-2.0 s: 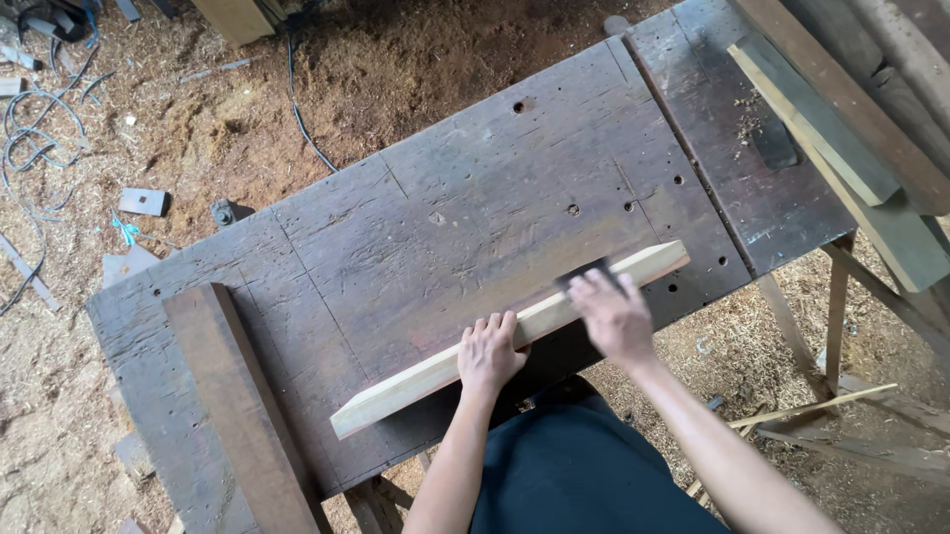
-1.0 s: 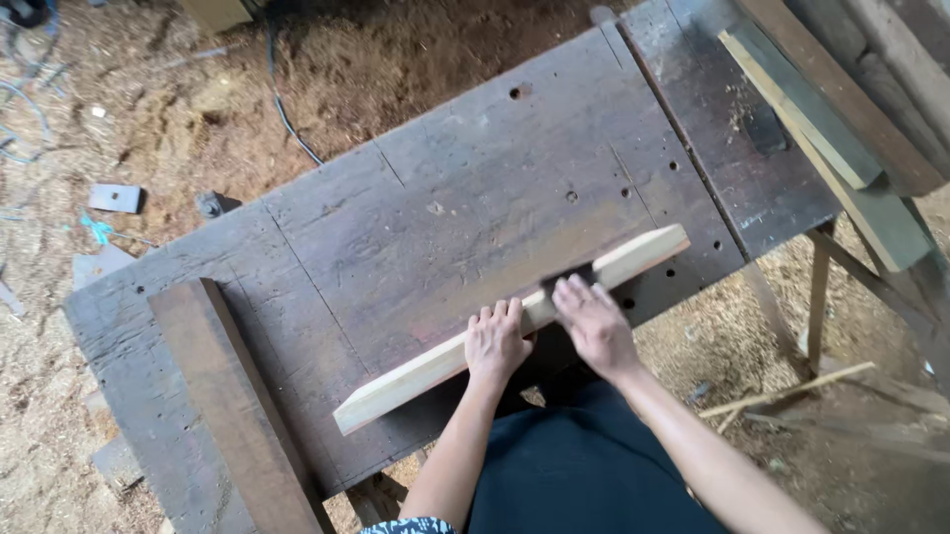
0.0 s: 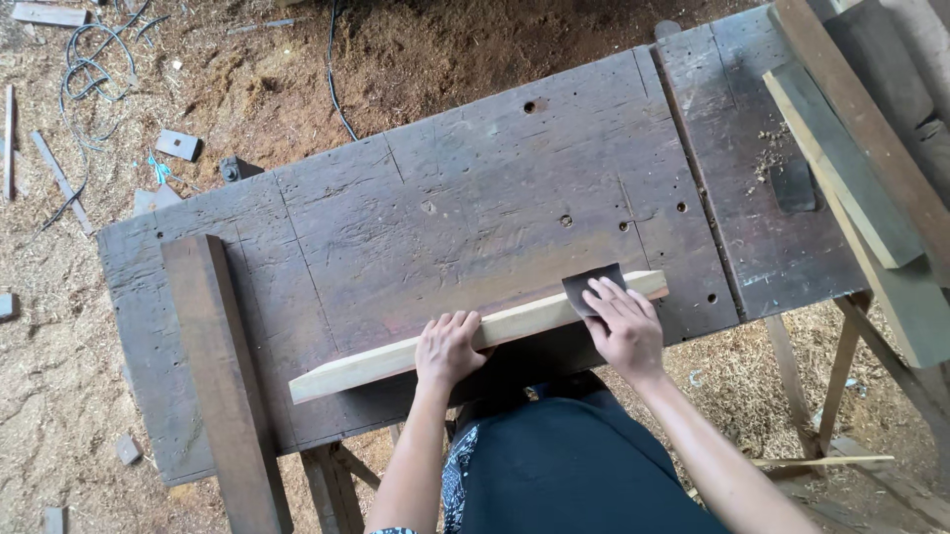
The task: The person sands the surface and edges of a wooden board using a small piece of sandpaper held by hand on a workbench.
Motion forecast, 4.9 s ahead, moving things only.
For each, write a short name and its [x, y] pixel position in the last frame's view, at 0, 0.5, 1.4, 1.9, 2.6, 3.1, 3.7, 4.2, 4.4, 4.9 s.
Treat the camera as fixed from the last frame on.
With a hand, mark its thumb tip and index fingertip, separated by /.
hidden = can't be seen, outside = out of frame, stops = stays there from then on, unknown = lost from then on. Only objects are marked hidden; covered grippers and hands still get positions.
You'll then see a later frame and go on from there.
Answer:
small dark piece of sandpaper: [595, 291] [602, 293] [552, 297] [607, 281] [598, 288] [602, 292] [578, 288] [537, 302] [556, 299] [575, 302]
right hand: [582, 311]/[580, 292] [587, 312]/[595, 302] [542, 316]/[536, 291] [576, 305]/[573, 279] [582, 308]/[572, 280] [583, 309]/[587, 280] [560, 306]/[559, 283] [526, 322]/[520, 300] [550, 318]/[541, 298] [565, 330]/[555, 304]

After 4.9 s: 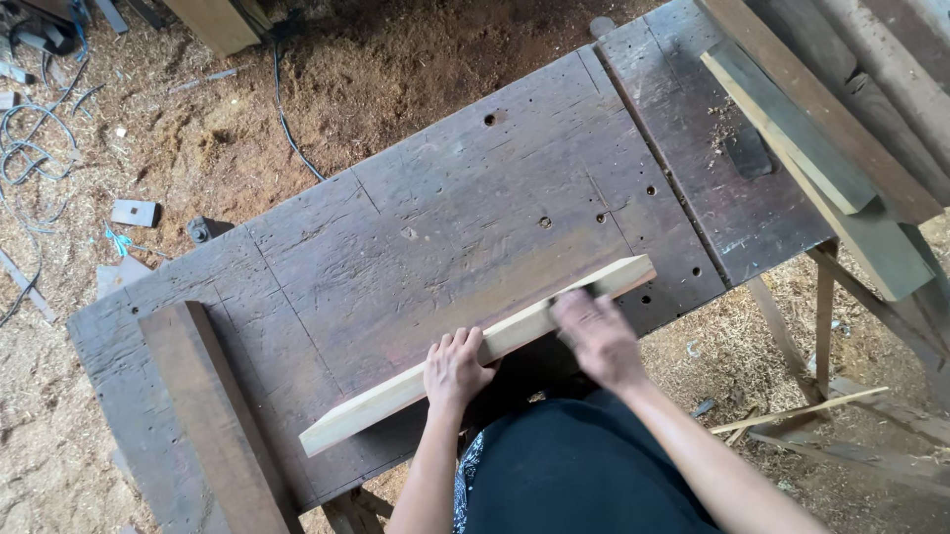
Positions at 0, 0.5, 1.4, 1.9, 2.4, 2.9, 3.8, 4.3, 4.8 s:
small dark piece of sandpaper: [574, 303] [588, 295] [573, 294] [591, 291] [563, 304] [573, 299] [602, 286] [560, 316] [603, 290]
right hand: [570, 332]/[555, 308] [573, 321]/[569, 292] [572, 322]/[557, 296] [579, 317]/[575, 287] [569, 335]/[550, 309] [559, 328]/[556, 297] [574, 318]/[570, 289] [562, 338]/[553, 309] [579, 318]/[574, 293]

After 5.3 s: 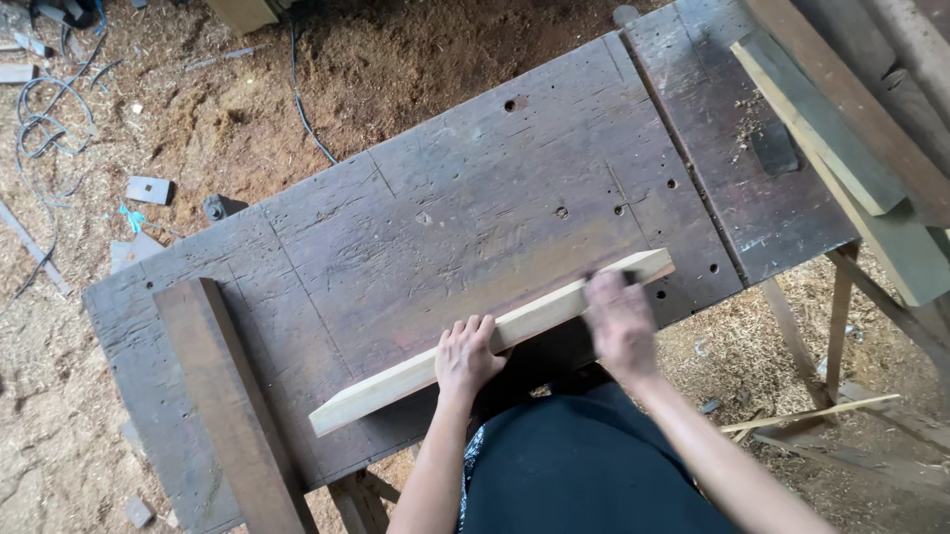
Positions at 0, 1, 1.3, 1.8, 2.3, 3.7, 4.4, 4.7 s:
small dark piece of sandpaper: [610, 285] [612, 274] [602, 273] [564, 306] [605, 275] [547, 315] [552, 316] [596, 283]
right hand: [592, 309]/[590, 280] [585, 295]/[586, 270] [578, 300]/[576, 271] [559, 322]/[554, 294] [579, 298]/[580, 281] [545, 346]/[538, 315] [549, 346]/[541, 317] [574, 309]/[573, 278]

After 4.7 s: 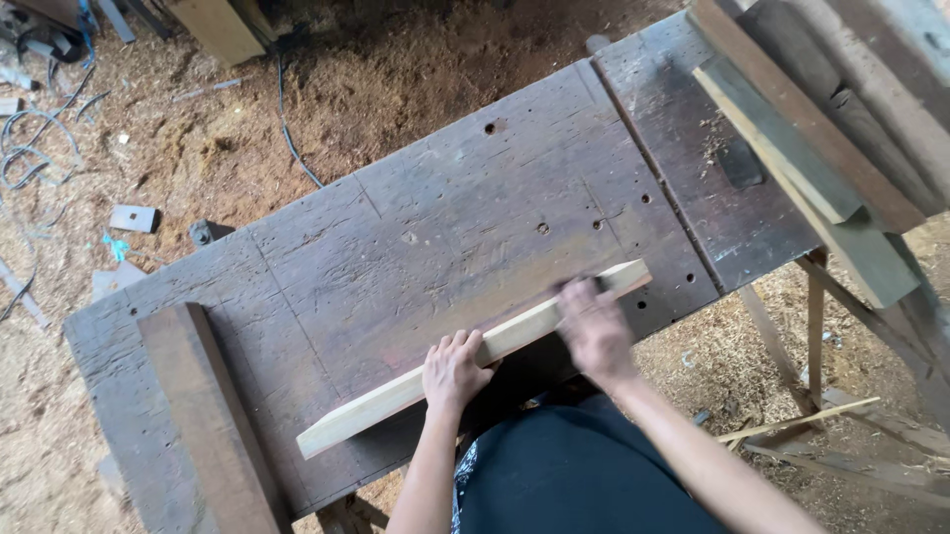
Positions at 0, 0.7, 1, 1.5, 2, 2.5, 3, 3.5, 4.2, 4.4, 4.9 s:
small dark piece of sandpaper: [579, 292] [623, 280] [541, 306] [584, 286] [531, 321] [558, 296] [595, 284] [557, 302] [575, 298] [615, 282] [560, 306]
right hand: [559, 318]/[557, 288] [591, 298]/[594, 271] [538, 329]/[533, 304] [559, 308]/[557, 292] [540, 339]/[530, 319] [553, 311]/[547, 300] [572, 297]/[567, 290] [550, 325]/[543, 308] [573, 331]/[559, 312] [602, 299]/[597, 281] [558, 337]/[548, 318]

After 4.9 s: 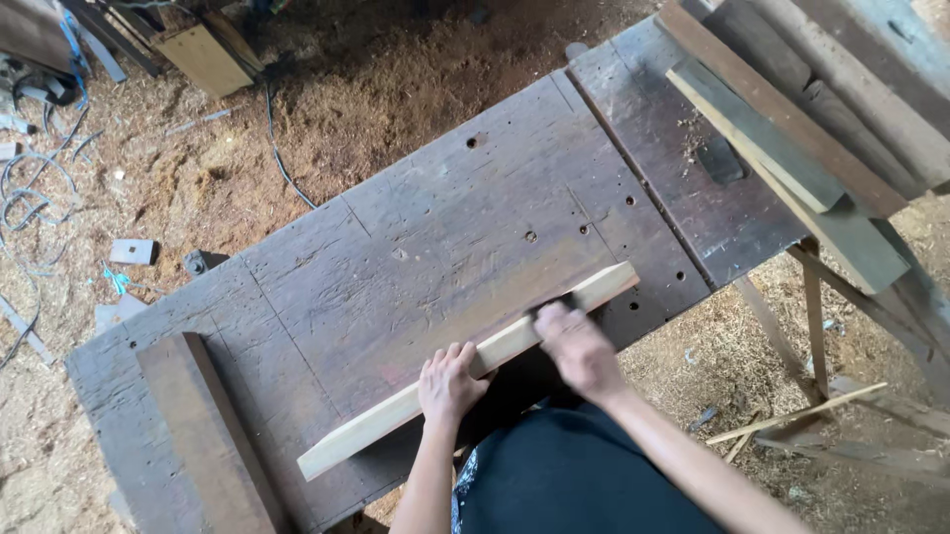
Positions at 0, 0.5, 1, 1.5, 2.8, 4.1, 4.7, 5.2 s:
small dark piece of sandpaper: [552, 311] [540, 319] [604, 287] [540, 325] [544, 314] [580, 295] [600, 279] [610, 280]
right hand: [552, 342]/[541, 325] [553, 348]/[531, 332] [581, 314]/[574, 290] [546, 355]/[535, 331] [547, 339]/[533, 320] [571, 325]/[563, 301] [584, 300]/[577, 275] [589, 302]/[589, 275]

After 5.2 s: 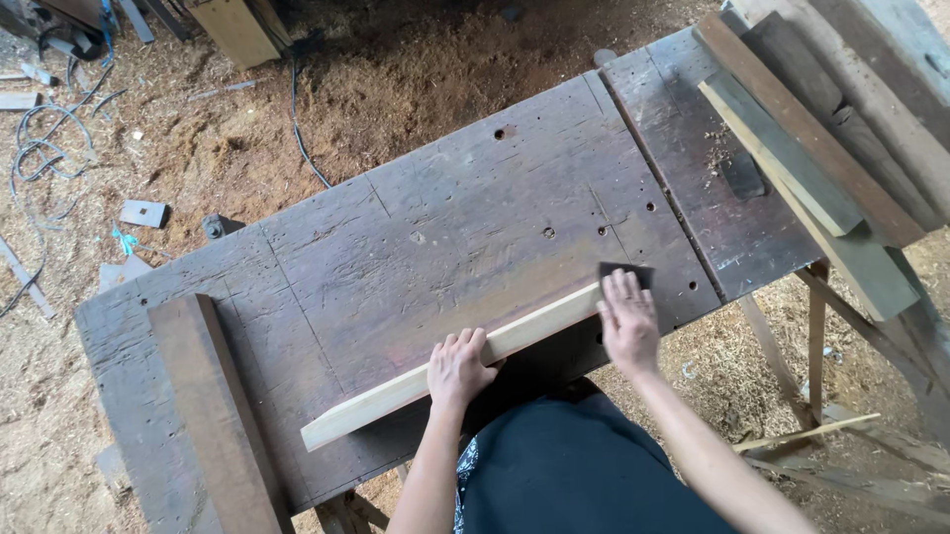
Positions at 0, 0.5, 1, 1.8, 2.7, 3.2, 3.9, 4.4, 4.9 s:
small dark piece of sandpaper: [625, 280] [610, 280] [573, 302] [586, 285] [619, 278] [638, 274] [612, 283] [597, 279] [544, 320]
right hand: [601, 301]/[604, 274] [595, 306]/[595, 280] [561, 326]/[558, 300] [585, 298]/[589, 275] [586, 293]/[576, 288] [612, 291]/[607, 272] [590, 307]/[582, 290] [578, 302]/[579, 277] [552, 333]/[540, 316]

